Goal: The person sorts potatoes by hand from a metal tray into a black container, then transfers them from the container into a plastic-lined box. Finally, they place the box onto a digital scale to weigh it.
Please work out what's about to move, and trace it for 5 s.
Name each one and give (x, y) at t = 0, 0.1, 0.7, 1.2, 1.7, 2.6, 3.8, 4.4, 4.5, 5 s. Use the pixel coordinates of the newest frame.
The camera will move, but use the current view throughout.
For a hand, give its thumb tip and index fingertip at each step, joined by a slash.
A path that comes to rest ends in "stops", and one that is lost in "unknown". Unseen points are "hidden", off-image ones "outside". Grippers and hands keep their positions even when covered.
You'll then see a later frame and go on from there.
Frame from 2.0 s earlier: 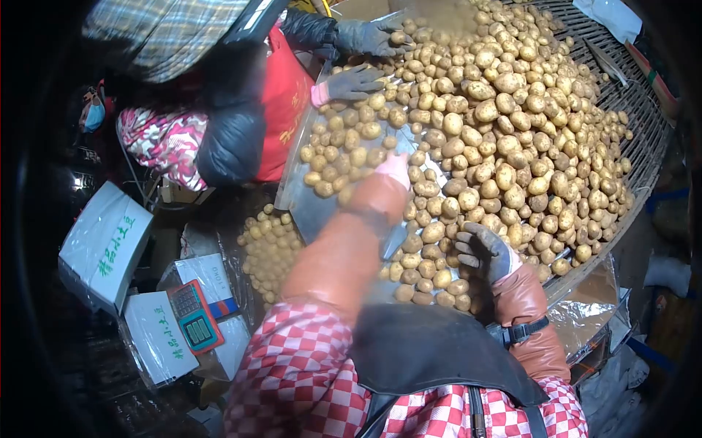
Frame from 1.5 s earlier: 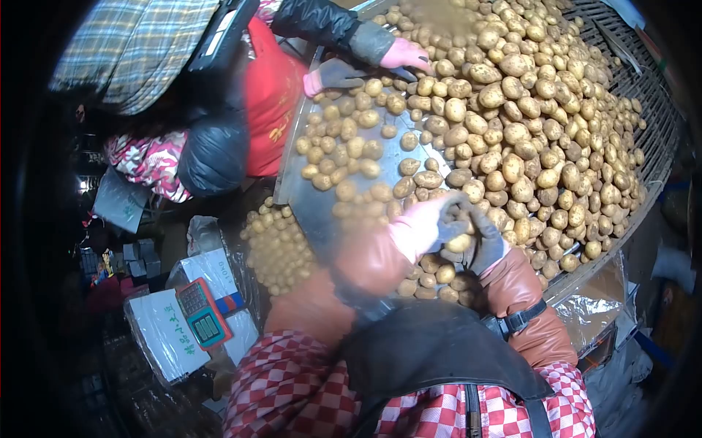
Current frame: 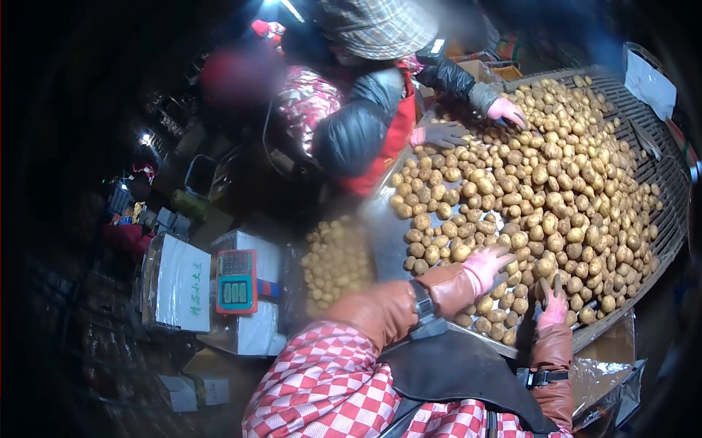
small oval yellow potato: hidden hidden hidden (575, 315) (565, 323) (548, 296) (523, 259) (539, 252) (540, 250) (533, 247)
round pale yellow potato: hidden hidden hidden hidden hidden hidden hidden (600, 213) (572, 228) (553, 235)
left hand: (502, 277)/(513, 255) (507, 278)/(519, 260) (535, 278)/(551, 263) (521, 246)/(529, 227) (520, 273)/(528, 265) (551, 304)/(560, 293) (547, 235)/(549, 229) (555, 214)/(564, 222) (552, 209)/(563, 221) (561, 237)/(561, 221)
right hand: (539, 302)/(545, 282) (546, 308)/(556, 287) (570, 335)/(576, 326) (552, 323)/(567, 313) (567, 321)/(571, 307) (580, 287)/(569, 279) (615, 207)/(620, 200) (596, 221)/(602, 214) (584, 233)/(586, 221) (611, 213)/(618, 205)

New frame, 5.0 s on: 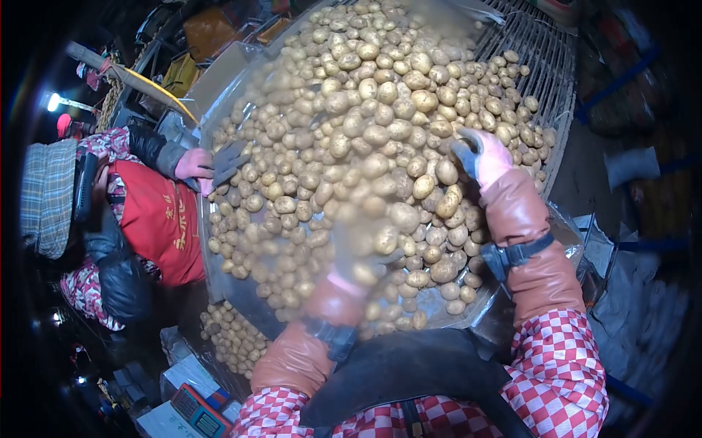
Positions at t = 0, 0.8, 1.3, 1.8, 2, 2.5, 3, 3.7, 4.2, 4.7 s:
small oval yellow potato: (365, 274) (357, 272) (352, 271) (342, 264) (343, 261) (345, 312) (269, 407) hidden hidden hidden
round pale yellow potato: (385, 240) (345, 240) (353, 243) (342, 237) (344, 234) (341, 288) (254, 396) hidden hidden hidden
speckled yellow potato: hidden (368, 235) (378, 240) (365, 233) (366, 228) (358, 290) (262, 395) hidden hidden hidden
left hand: (396, 239)/(389, 212) (368, 240)/(371, 221) (371, 237)/(378, 215) (369, 245)/(373, 211) (362, 222)/(370, 201) (333, 271)/(353, 263) (265, 402)/(237, 383) (228, 365)/(231, 357) (246, 387)/(243, 381) (248, 383)/(236, 366)
right hand: (462, 139)/(470, 120) (402, 70)/(392, 52) (442, 90)/(431, 71) (410, 79)/(401, 75) (407, 74)/(401, 66) (362, 266)/(352, 245) (272, 370)/(256, 354) (235, 368)/(237, 353) (261, 305)/(262, 309) (351, 276)/(335, 268)

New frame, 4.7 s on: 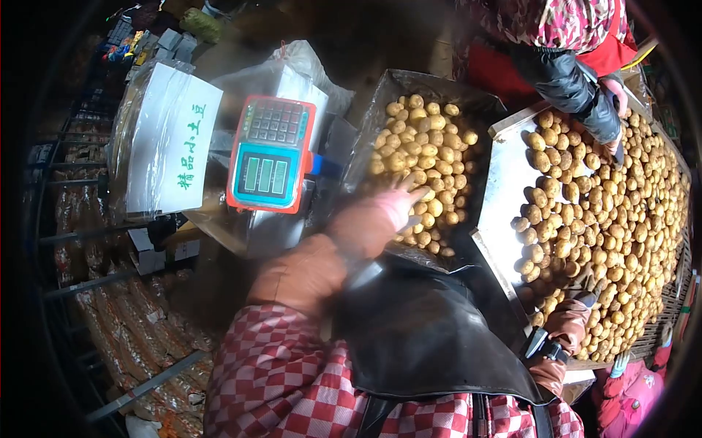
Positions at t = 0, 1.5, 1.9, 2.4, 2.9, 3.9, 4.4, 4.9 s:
left hand: (415, 216)/(427, 189) (449, 207)/(462, 198) (443, 204)/(456, 198) (451, 202)/(453, 195) (416, 195)/(423, 199) (417, 226)/(420, 223) (443, 169)/(440, 159) (469, 166)/(479, 170)
right hand: (572, 277)/(582, 265) (525, 272)/(536, 264) (524, 272)/(536, 263) stops

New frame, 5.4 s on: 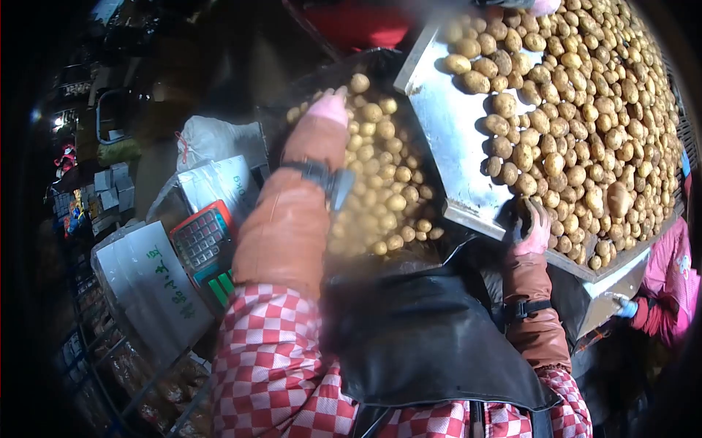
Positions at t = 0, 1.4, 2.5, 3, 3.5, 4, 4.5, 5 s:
left hand: (339, 109)/(344, 86) (389, 261)/(398, 243) (367, 146)/(357, 131) (361, 148)/(351, 135) (338, 242)/(338, 220) (341, 249)/(340, 225) (318, 178)/(317, 157) (353, 260)/(350, 253)
right hand: (519, 220)/(528, 198) (518, 217)/(526, 198) (521, 219)/(528, 199) (521, 219)/(528, 200) (516, 216)/(525, 198) (524, 215)/(525, 202) (468, 236)/(463, 214) (397, 254)/(388, 242)

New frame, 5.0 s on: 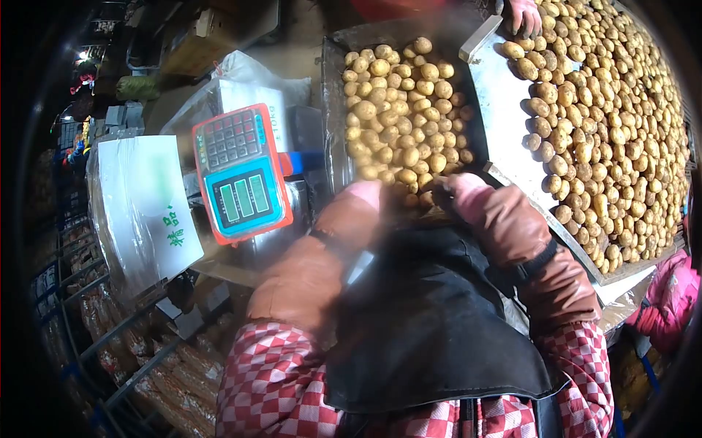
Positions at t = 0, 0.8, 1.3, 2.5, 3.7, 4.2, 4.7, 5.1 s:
left hand: (386, 204)/(383, 197) (378, 168)/(381, 174) (380, 174)/(380, 172) (380, 164)/(379, 157) (373, 127)/(370, 107) (366, 127)/(356, 117) (457, 165)/(460, 157) (443, 173)/(445, 153)
right hand: (440, 199)/(431, 187) (388, 194)/(386, 189) (400, 190)/(399, 186) (392, 181)/(389, 168) (576, 209)/(571, 199) (574, 201)/(566, 191) stops

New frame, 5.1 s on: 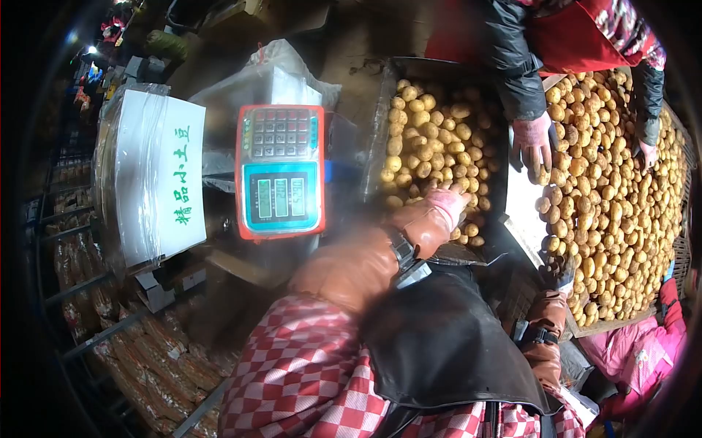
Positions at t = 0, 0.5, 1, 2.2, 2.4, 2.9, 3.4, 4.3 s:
left hand: (465, 215)/(470, 198) (433, 204)/(450, 173) (512, 235)/(503, 221) (518, 246)/(520, 228) (527, 264)/(528, 239) (505, 269)/(508, 253) (522, 283)/(521, 266) (357, 242)/(355, 233)
right hand: (564, 259)/(562, 249) (567, 257)/(561, 249) (553, 268)/(549, 262) (584, 261)/(585, 250) (592, 274)/(587, 270) (593, 267)/(587, 263) (578, 241)/(574, 238) (522, 291)/(521, 284)

